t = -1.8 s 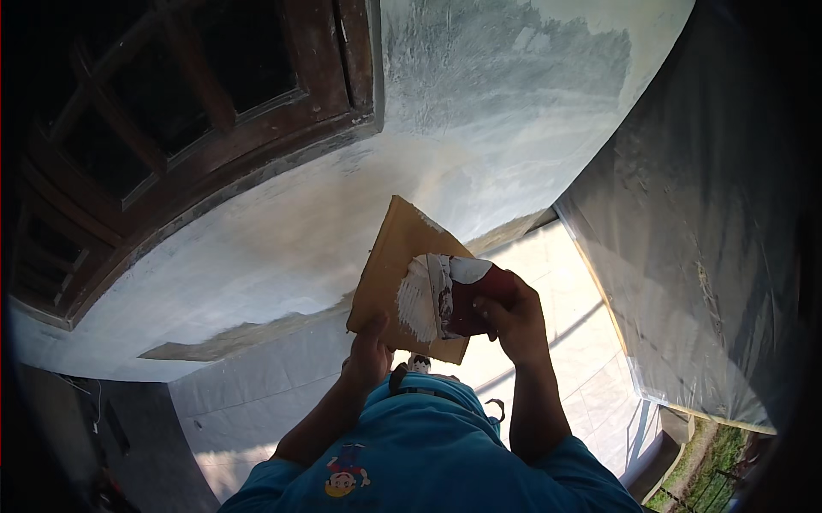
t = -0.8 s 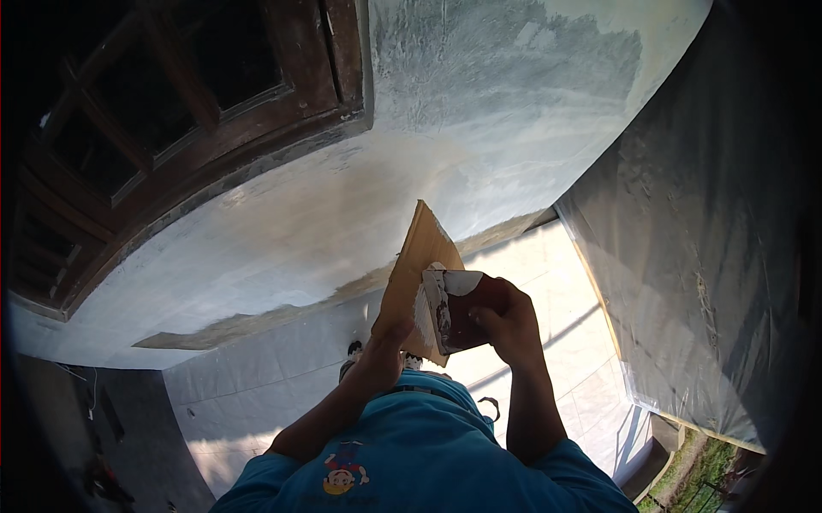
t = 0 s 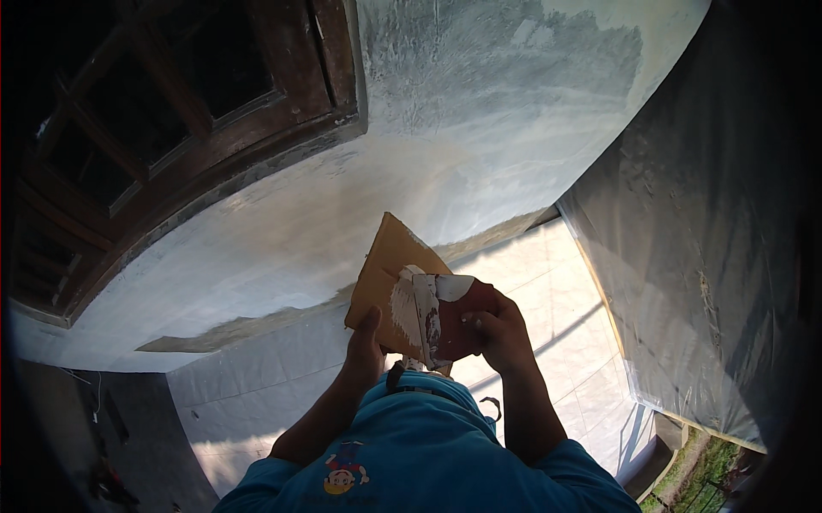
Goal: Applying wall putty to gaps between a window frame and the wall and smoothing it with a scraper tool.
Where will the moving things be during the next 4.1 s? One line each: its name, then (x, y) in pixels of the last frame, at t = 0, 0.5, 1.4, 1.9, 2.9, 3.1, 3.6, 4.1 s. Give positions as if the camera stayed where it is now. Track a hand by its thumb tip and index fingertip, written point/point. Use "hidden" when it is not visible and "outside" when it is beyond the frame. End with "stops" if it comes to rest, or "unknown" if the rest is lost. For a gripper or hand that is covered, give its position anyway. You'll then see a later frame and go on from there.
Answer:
brown cardboard putty palette: (399, 290) (364, 300) (315, 307) (346, 270) (352, 270) (352, 263) (370, 253) (365, 251)
red putty scraper: (456, 315) (443, 255) (343, 168) (347, 177) (350, 135) (335, 142) (340, 189) (349, 132)
left hand: (374, 306)/(390, 294) (315, 308)/(333, 294) (272, 309)/(296, 300) (299, 276)/(326, 261) (300, 292)/(320, 268) (300, 294)/(319, 269) (323, 294)/(333, 268) (332, 301)/(343, 268)
right hand: (467, 318)/(460, 296) (458, 265)/(450, 257) (348, 190)/(336, 159) (354, 201)/(340, 167) (373, 128)/(369, 130) (356, 135)/(344, 137) (369, 183)/(358, 183) (347, 119)/(375, 133)

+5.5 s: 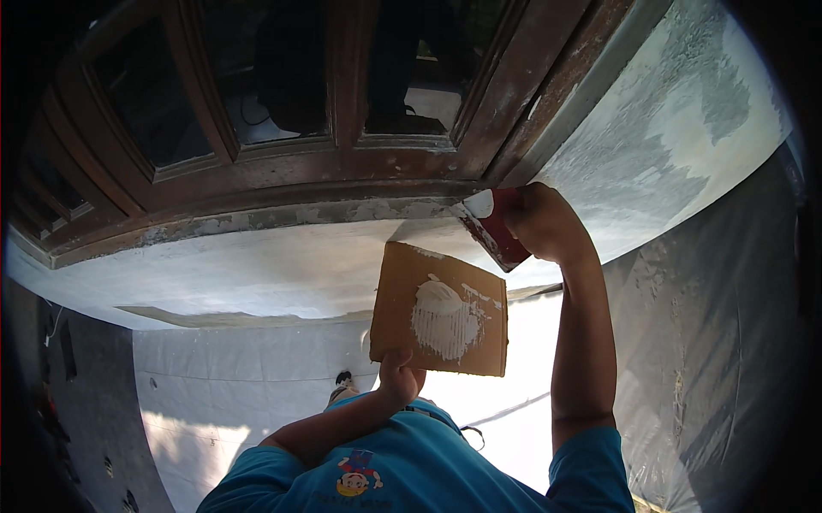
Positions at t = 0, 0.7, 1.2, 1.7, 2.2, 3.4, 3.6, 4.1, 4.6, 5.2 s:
brown cardboard putty palette: (439, 310) (436, 314) (436, 312) (436, 317) (434, 318) (426, 321) (422, 322) (420, 324) (411, 328) (403, 347)
red putty scraper: (496, 226) (465, 206) (461, 207) (474, 209) (483, 219) (450, 250) (496, 224) (498, 230) (460, 279) (455, 361)
left hand: (405, 353)/(412, 319) (400, 358)/(406, 321) (397, 354)/(403, 316) (385, 352)/(400, 315) (384, 351)/(400, 317) (377, 351)/(394, 317) (374, 351)/(391, 320) (370, 350)/(387, 317) (351, 342)/(378, 315) (325, 349)/(360, 319)
right hand: (509, 211)/(504, 206) (485, 212)/(481, 208) (472, 208)/(470, 206) (488, 214)/(487, 206) (481, 224)/(484, 213) (462, 256)/(463, 240) (494, 228)/(497, 213) (494, 230)/(490, 204) (480, 296)/(475, 278) (455, 398)/(456, 362)

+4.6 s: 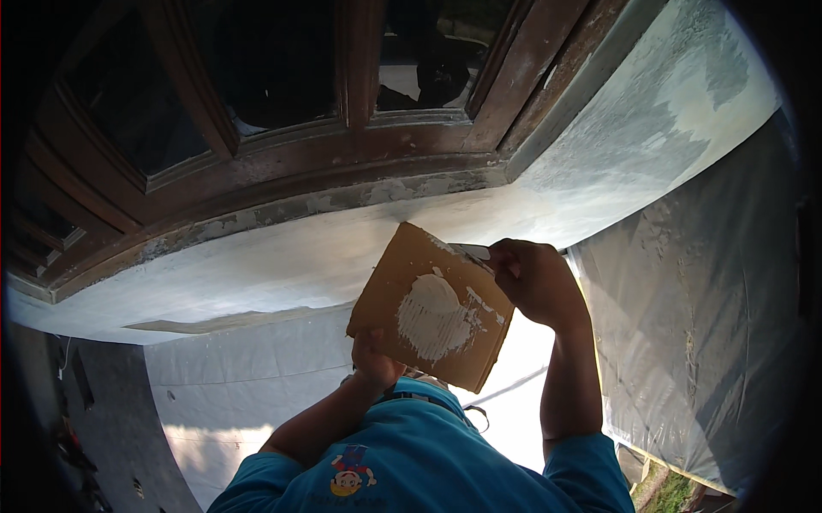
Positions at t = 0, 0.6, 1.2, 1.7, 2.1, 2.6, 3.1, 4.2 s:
brown cardboard putty palette: (432, 308) (425, 328) (451, 343) (506, 346) (528, 346) (532, 349) (519, 346) (530, 352)
red putty scraper: (478, 254) (479, 337) (539, 353) (563, 364) (576, 370) stops
left hand: (372, 328)/(396, 298) (347, 340)/(378, 304) (380, 363)/(410, 325) (457, 385)/(477, 349) (485, 393)/(505, 360) (495, 395)/(508, 371) (489, 389)/(490, 379) (490, 387)/(507, 356)
right hand: (500, 270)/(493, 252) (482, 375)/(481, 338) (550, 369)/(553, 353) (574, 367)/(575, 356) (586, 369)/(587, 358) stops

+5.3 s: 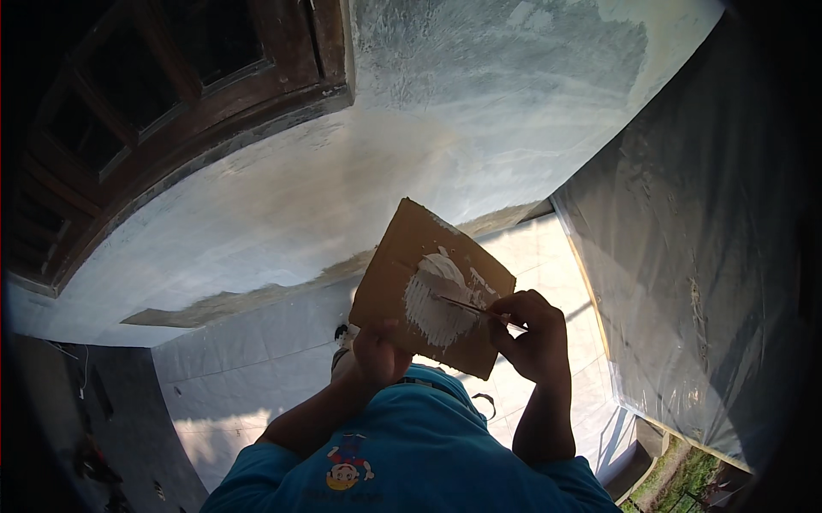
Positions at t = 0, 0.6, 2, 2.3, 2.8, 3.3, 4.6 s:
brown cardboard putty palette: (433, 290) (427, 284) (435, 288) (436, 291) (443, 290) (438, 283) (482, 154)
red putty scraper: (475, 309) (465, 309) (492, 307) (489, 310) (488, 309) (490, 300) (614, 47)
left hand: (385, 321)/(409, 285) (375, 309)/(401, 273) (375, 321)/(403, 285) (383, 324)/(407, 288) (391, 313)/(416, 284) (384, 289)/(414, 268) (394, 141)/(418, 126)
right hand: (495, 327)/(492, 308) (483, 336)/(473, 315) (505, 302)/(506, 289) (503, 305)/(504, 293) (498, 304)/(496, 287) (500, 298)/(499, 285) (623, 51)/(614, 37)

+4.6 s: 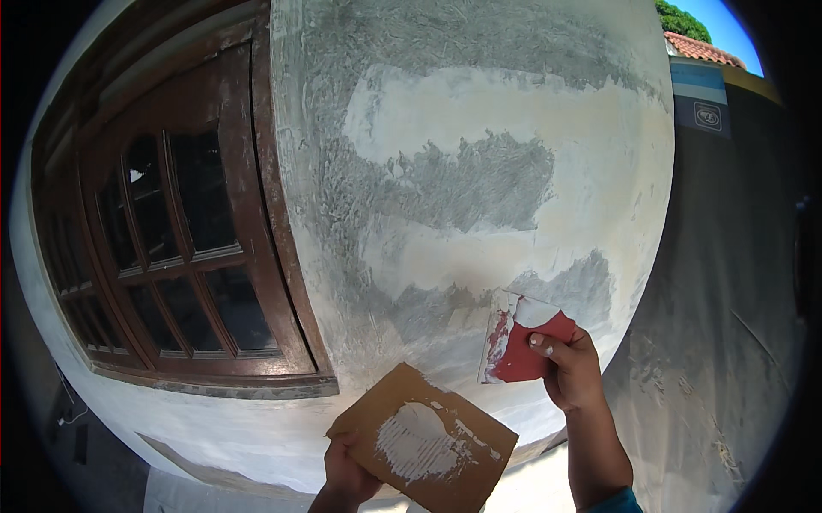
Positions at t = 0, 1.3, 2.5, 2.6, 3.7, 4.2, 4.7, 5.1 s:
brown cardboard putty palette: (424, 440) (342, 451) (348, 465) (349, 465) (350, 465) (347, 469) (342, 475) (340, 474)
red putty scraper: (524, 339) (320, 175) (331, 138) (320, 114) (249, 110) (273, 95) (320, 120) (323, 181)
left hand: (350, 433)/(380, 416) (276, 445)/(304, 436) (284, 460)/(311, 452) (285, 459)/(312, 450) (290, 460)/(317, 453) (284, 461)/(313, 444) (280, 472)/(306, 466) (278, 473)/(303, 465)
right hand: (532, 341)/(527, 324) (337, 193)/(316, 166) (360, 155)/(323, 127) (354, 138)/(323, 115) (254, 99)/(270, 94) (289, 92)/(289, 96) (344, 115)/(323, 110) (345, 173)/(322, 161)

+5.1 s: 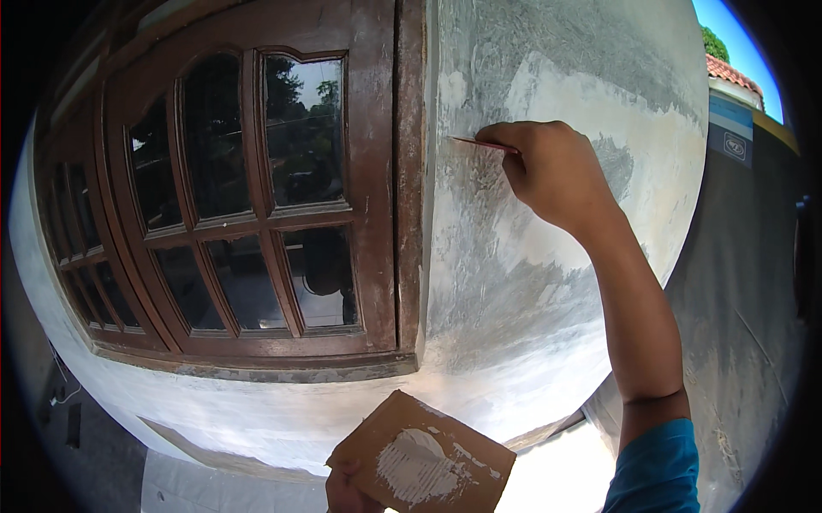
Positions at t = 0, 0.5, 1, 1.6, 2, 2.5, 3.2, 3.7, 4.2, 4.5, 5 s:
brown cardboard putty palette: (421, 459) (428, 457) (421, 458) (401, 455) (387, 454) (382, 454) (394, 459) stops
red putty scraper: (491, 145) (476, 138) (473, 164) (500, 75) (486, 137) (481, 147) (495, 56) (483, 146) (467, 125) (474, 159) (476, 178)
left hand: (348, 465)/(378, 453) (362, 467)/(382, 445) (346, 467)/(367, 440) (330, 453)/(357, 436) (321, 450)/(350, 437) (317, 447)/(343, 435) (322, 448)/(353, 437) (316, 450)/(344, 439) (323, 448)/(348, 437) unknown
right hand: (519, 143)/(491, 125) (508, 134)/(484, 120) (510, 162)/(481, 151) (528, 86)/(493, 67) (519, 146)/(487, 129) (514, 157)/(484, 142) (528, 82)/(496, 60) (491, 173)/(471, 136) (499, 148)/(482, 123) (501, 173)/(482, 159) (508, 201)/(482, 163)

